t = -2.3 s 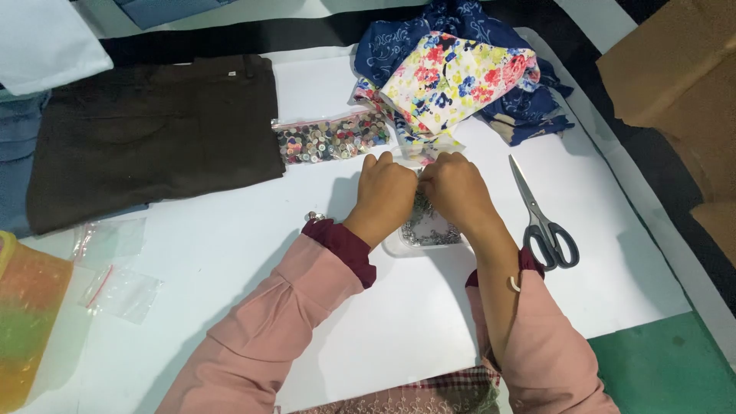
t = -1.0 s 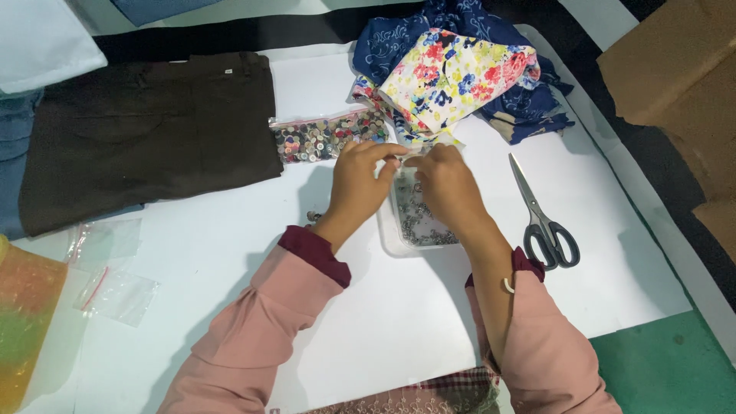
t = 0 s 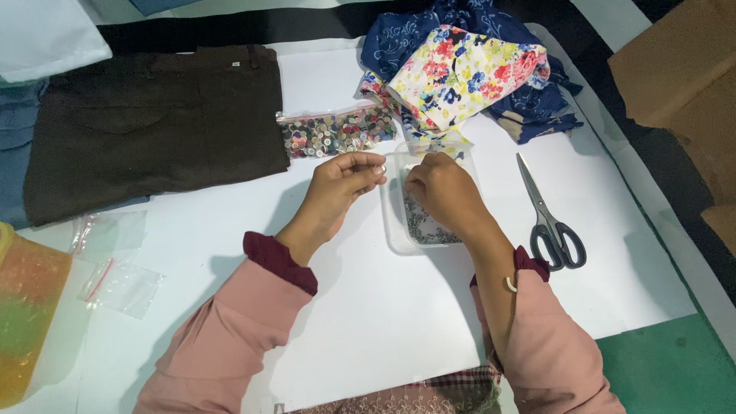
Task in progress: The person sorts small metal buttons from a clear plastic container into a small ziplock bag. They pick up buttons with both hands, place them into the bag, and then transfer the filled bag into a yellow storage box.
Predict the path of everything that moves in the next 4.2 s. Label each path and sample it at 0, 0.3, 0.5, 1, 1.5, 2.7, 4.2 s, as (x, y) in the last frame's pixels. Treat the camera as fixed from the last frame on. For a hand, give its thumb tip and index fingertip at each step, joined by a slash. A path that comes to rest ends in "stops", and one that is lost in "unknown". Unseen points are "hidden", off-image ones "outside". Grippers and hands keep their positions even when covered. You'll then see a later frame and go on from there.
left hand: (381, 173)/(383, 161) (356, 200)/(355, 187) (335, 224)/(332, 209) (313, 247)/(317, 238) (315, 244)/(318, 236) (423, 194)/(433, 179) (422, 205)/(427, 200)
right hand: (414, 187)/(411, 181) (432, 166)/(429, 158) (431, 158)/(434, 149) (341, 239)/(340, 236) (339, 239)/(340, 236) (443, 181)/(433, 176) (471, 213)/(463, 197)

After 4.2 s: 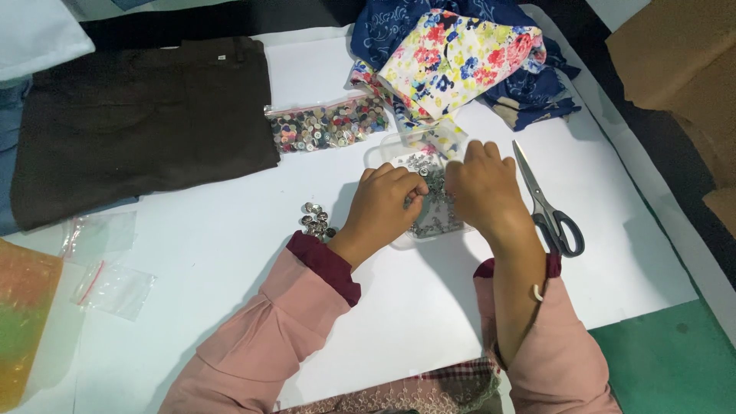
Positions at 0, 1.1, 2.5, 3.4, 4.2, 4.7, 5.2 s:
small clear ziplock bag: (114, 290) (114, 290) (114, 290) (200, 278) (252, 193) (270, 203) (285, 209)
left hand: (416, 198)/(421, 193) (302, 235)/(304, 229) (134, 324)/(106, 296) (180, 303)/(179, 301) (256, 196)/(248, 199) (257, 201)/(260, 218) (288, 216)/(273, 200)
right hand: (467, 204)/(458, 189) (333, 213)/(340, 217) (162, 296)/(152, 285) (230, 253)/(230, 254) (277, 189)/(259, 175) (267, 203)/(264, 199) (294, 207)/(285, 199)

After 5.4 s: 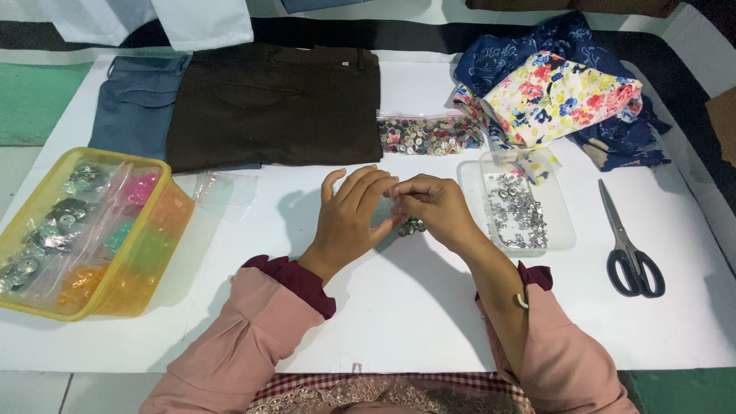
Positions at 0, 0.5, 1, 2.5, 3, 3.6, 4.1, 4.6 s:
small clear ziplock bag: (390, 205) (381, 198) stops
left hand: (392, 211)/(396, 183) (392, 206)/(387, 175) (393, 203)/(379, 174) (394, 205)/(380, 174) (395, 204)/(381, 174) (394, 203)/(380, 173) (395, 209)/(386, 175) (399, 206)/(386, 176)
right hand: (400, 204)/(389, 194) (393, 191)/(394, 180) (412, 204)/(401, 196) (418, 210)/(409, 204) (409, 217)/(400, 205) (406, 181)/(401, 176) (390, 188)/(387, 184) (423, 183)/(417, 178)

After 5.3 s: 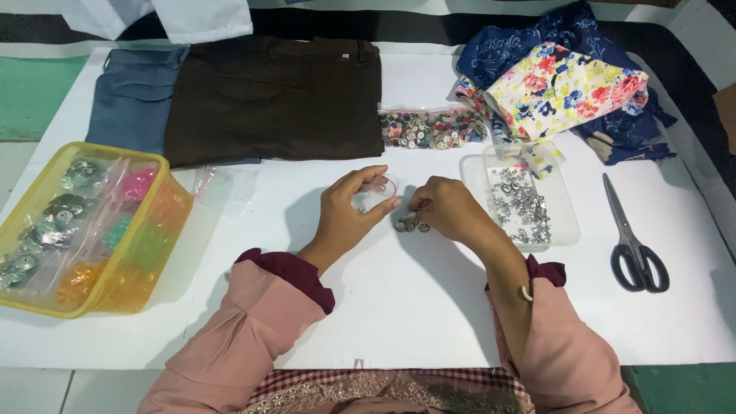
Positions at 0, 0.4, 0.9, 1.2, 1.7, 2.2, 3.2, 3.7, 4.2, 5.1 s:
small metal button: (424, 228) (424, 228) (424, 228) (424, 228) (420, 224) (414, 215) hidden hidden hidden hidden
right hand: (423, 213)/(413, 205) (418, 184)/(412, 176) (397, 181)/(385, 178) (406, 178)/(394, 166) (425, 230)/(413, 218) (425, 221)/(418, 217) (410, 177)/(398, 165) (410, 232)/(402, 206) (416, 217)/(410, 213) (403, 181)/(390, 169)

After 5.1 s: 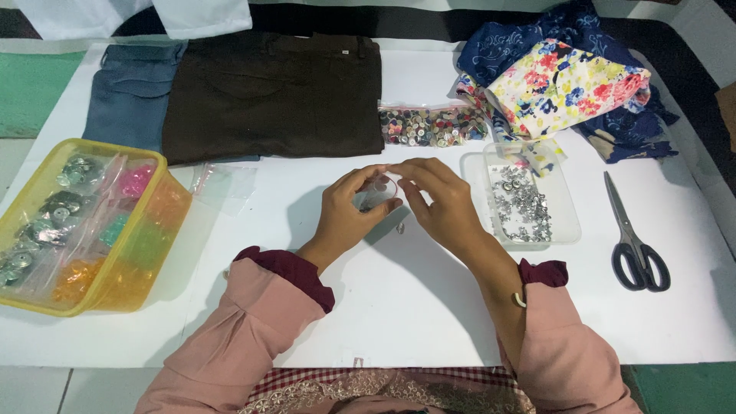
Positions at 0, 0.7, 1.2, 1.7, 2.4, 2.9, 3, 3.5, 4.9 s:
small clear ziplock bag: (375, 193) (374, 193) (380, 196) (376, 190) (348, 214) (172, 261) (114, 240) (64, 188) hidden
small metal button: (400, 228) (398, 224) (398, 182) hidden hidden hidden hidden hidden hidden
left hand: (399, 200)/(386, 169) (396, 196)/(384, 166) (401, 205)/(393, 171) (388, 192)/(388, 159) (359, 228)/(351, 212) (176, 267)/(169, 251) (96, 249)/(96, 237) (21, 220)/(51, 205) (507, 214)/(518, 206)
right hand: (403, 180)/(389, 167) (404, 227)/(396, 220) (405, 177)/(399, 174) (395, 194)/(389, 189) (352, 196)/(355, 172) (198, 243)/(190, 234) (142, 237)/(129, 235) (110, 205)/(105, 215) (559, 202)/(548, 194)

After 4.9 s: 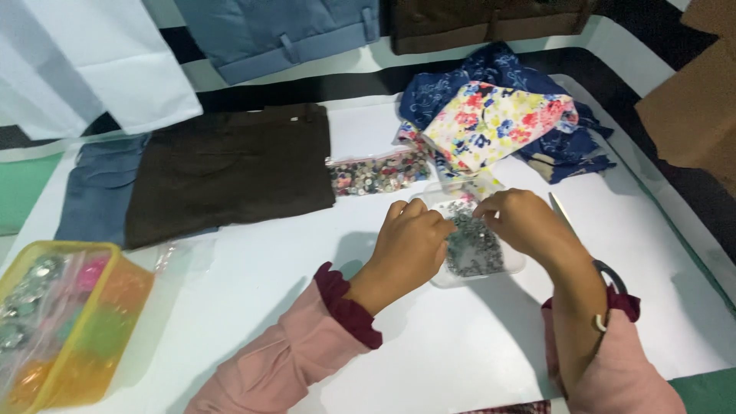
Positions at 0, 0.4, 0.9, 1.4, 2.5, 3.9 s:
left hand: (440, 243)/(449, 233) (434, 233)/(434, 237) (434, 227)/(434, 236) (442, 234)/(440, 231) (445, 225)/(448, 225) (449, 209)/(448, 204)
right hand: (489, 220)/(480, 214) (472, 228)/(463, 217) (464, 223)/(455, 217) (468, 220)/(458, 214) (464, 223)/(457, 216) (456, 207)/(457, 198)

